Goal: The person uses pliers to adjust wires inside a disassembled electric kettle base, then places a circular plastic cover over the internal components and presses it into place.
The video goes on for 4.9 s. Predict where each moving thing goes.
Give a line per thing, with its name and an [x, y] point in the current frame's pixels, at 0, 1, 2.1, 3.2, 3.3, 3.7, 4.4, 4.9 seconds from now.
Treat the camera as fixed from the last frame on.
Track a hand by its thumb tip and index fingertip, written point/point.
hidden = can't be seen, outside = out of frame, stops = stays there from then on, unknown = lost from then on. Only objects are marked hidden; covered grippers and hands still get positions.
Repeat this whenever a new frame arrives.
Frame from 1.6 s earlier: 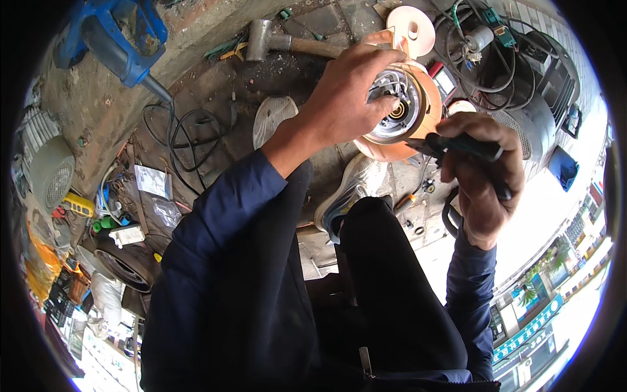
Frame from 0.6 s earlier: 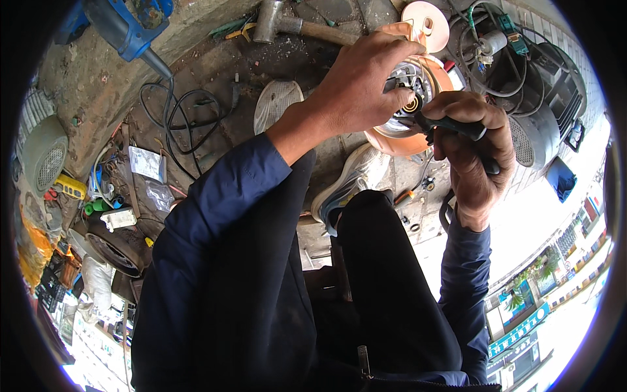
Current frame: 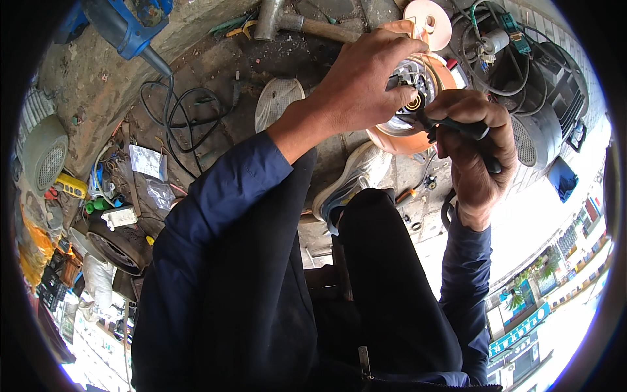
dark-handled needle-nose pliers: [443, 127] [441, 137] [446, 144] [439, 144] stops
right hand: [451, 137]/[455, 112] [454, 153]/[466, 125] [487, 163]/[500, 136] [453, 159]/[474, 135] [455, 160]/[476, 136] [455, 157]/[473, 141] stops

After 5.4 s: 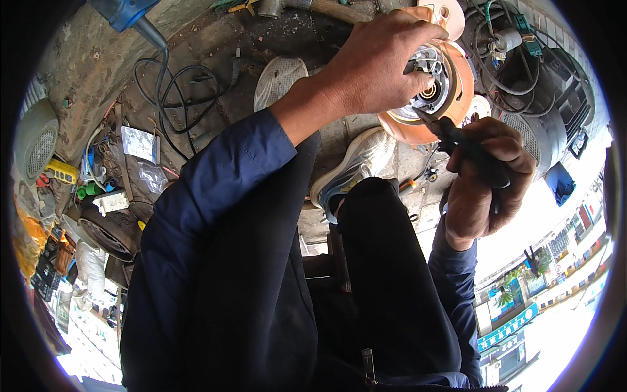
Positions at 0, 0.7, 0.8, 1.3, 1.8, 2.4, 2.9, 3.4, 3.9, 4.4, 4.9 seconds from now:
dark-handled needle-nose pliers: [457, 138] [450, 138] [454, 138] [459, 134] [451, 135] [457, 133] [452, 132] [458, 126] [453, 121] [457, 124] [462, 130]
right hand: [474, 155]/[492, 140] [465, 152]/[485, 141] [471, 153]/[490, 143] [475, 149]/[494, 138] [468, 149]/[486, 137] [477, 149]/[493, 137] [470, 147]/[489, 134] [478, 149]/[496, 121] [476, 142]/[489, 113] [485, 138]/[499, 114] [504, 154]/[516, 117]

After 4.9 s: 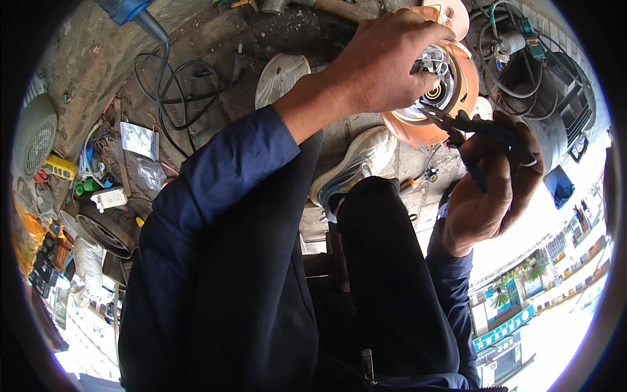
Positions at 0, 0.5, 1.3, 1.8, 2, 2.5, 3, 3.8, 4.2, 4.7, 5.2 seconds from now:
right hand: [509, 157]/[520, 121] [486, 154]/[494, 119] [505, 156]/[515, 132] [494, 155]/[505, 118] [489, 153]/[495, 121] [488, 149]/[492, 118] [511, 163]/[522, 135] [495, 152]/[491, 121] [512, 161]/[521, 134] [500, 157]/[502, 118] [495, 154]/[485, 124]

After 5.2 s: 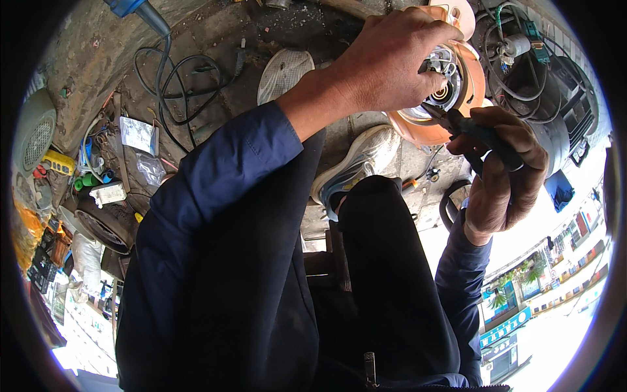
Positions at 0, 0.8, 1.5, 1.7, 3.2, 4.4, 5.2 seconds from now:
right hand: [502, 157]/[492, 126] [502, 163]/[515, 124] [500, 167]/[506, 129] [498, 166]/[499, 127] [500, 164]/[499, 125] [484, 163]/[497, 128] [486, 160]/[494, 133]

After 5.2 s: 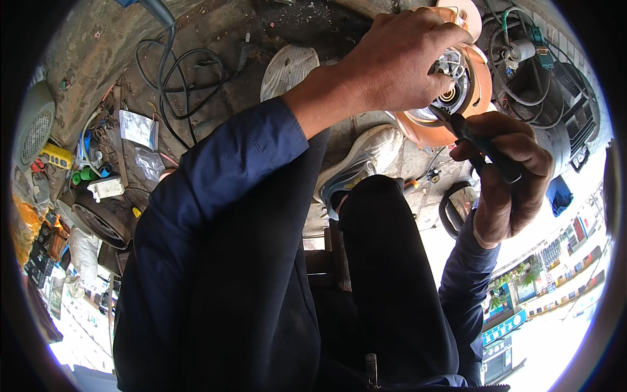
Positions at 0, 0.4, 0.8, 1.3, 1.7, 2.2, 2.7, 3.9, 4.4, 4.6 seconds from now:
right hand: [493, 164]/[502, 138] [494, 164]/[500, 139] [492, 161]/[497, 137] [501, 166]/[519, 137] [514, 169]/[528, 141] [507, 154]/[517, 124] [503, 159]/[505, 119] [503, 151]/[499, 118] [502, 157]/[497, 120] [506, 155]/[504, 121]

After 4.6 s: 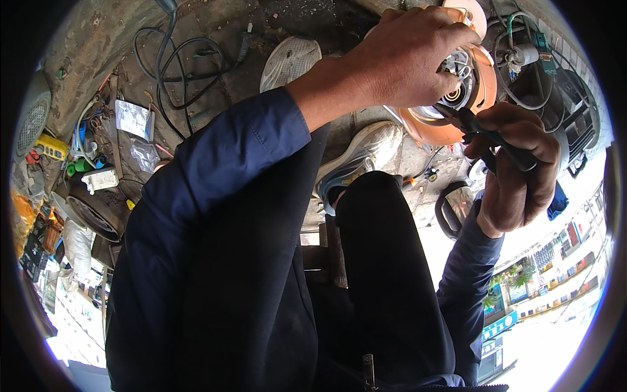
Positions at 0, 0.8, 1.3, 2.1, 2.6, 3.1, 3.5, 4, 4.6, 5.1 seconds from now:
right hand: [510, 157]/[510, 124] [513, 166]/[532, 138] [512, 159]/[534, 123] [512, 152]/[515, 121] [511, 152]/[512, 120] [509, 152]/[514, 125] [513, 161]/[514, 132] [514, 161]/[517, 129] [518, 156]/[527, 132] [518, 172]/[536, 144]

